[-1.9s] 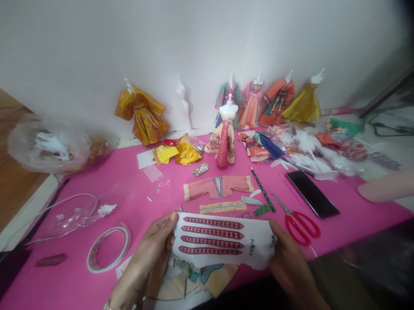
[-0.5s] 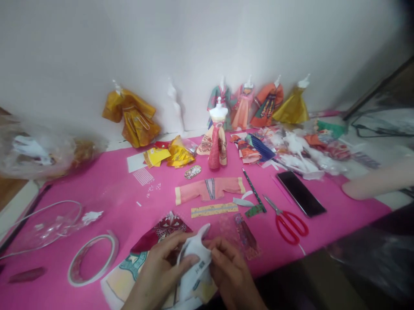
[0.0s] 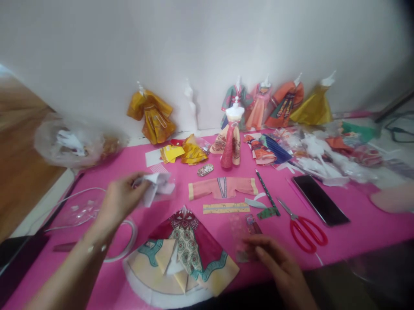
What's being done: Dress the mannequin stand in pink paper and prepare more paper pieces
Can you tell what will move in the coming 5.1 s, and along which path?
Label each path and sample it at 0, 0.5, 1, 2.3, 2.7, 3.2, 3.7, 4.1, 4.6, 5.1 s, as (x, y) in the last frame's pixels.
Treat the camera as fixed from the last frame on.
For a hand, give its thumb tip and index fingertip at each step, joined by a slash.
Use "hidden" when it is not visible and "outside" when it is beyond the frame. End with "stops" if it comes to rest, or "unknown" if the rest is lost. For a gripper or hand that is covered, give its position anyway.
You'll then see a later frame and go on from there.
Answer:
white sheet printed with red strips: (155, 186) (146, 164) stops
green pointed paper strip: (255, 204) (255, 204) (255, 204) (255, 204) (255, 204) (258, 202) (243, 224) (240, 236) (248, 245) (231, 232)
dark red pointed paper strip: (256, 230) (256, 230) (260, 230) (269, 217) (271, 218) (274, 219) (278, 221) stops
left hand: (151, 182)/(151, 179) (139, 150)/(136, 148) (207, 216)/(210, 216) (260, 289)/(262, 265) (249, 253)/(253, 241) (248, 254)/(251, 247) (240, 229)/(245, 239) (244, 240)/(241, 231) (251, 261)/(241, 234) (241, 296)/(250, 291)
right hand: (257, 247)/(248, 242) (278, 249)/(274, 243) (262, 232)/(264, 237) (265, 203)/(265, 206) (258, 213)/(257, 213) (258, 205)/(259, 210) (245, 243)/(241, 250) (248, 236)/(247, 246) (249, 235)/(252, 242) (227, 227)/(225, 230)

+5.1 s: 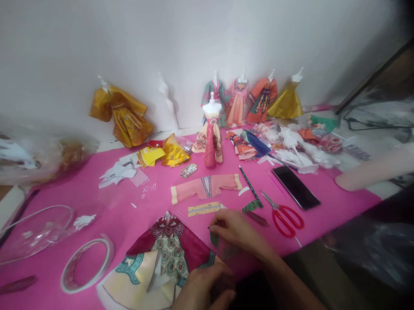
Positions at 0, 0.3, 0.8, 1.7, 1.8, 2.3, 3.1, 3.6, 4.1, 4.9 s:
green pointed paper strip: (215, 235) (208, 227) stops
green pointed paper strip: (251, 206) (251, 206) (250, 205) (239, 216) (234, 215) (232, 223) (234, 228) stops
left hand: (230, 297)/(238, 290) (220, 264)/(226, 250) (213, 260)/(215, 241) (221, 262)/(228, 248) (221, 263)/(227, 248) (218, 264)/(226, 245) (213, 253)/(218, 242) (222, 280)/(232, 261) (225, 278)/(235, 259) (212, 261)/(218, 246)
right hand: (214, 228)/(211, 232) (224, 212)/(220, 209) (257, 202)/(253, 202) (239, 213)/(236, 211) (237, 218)/(234, 216) (233, 221)/(230, 219) (247, 228)/(245, 225) (252, 235)/(245, 227) (252, 233)/(245, 224) (262, 227)/(256, 216)

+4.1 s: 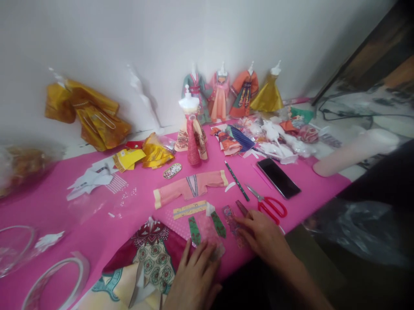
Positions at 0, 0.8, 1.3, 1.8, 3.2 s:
maroon and cream patterned skirt piece: (146, 264) (146, 264) (154, 271) (149, 277) (157, 276)
left hand: (214, 279)/(223, 257) (199, 264)/(205, 247) (120, 263)/(121, 255) (120, 279)/(113, 270) (115, 268)/(117, 275)
right hand: (239, 228)/(232, 220) (249, 221)/(242, 211) (234, 220)/(230, 218) unknown

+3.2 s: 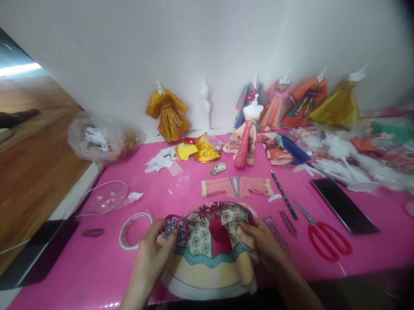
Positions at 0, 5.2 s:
right hand: (236, 222)/(234, 217) (296, 191)/(294, 195)

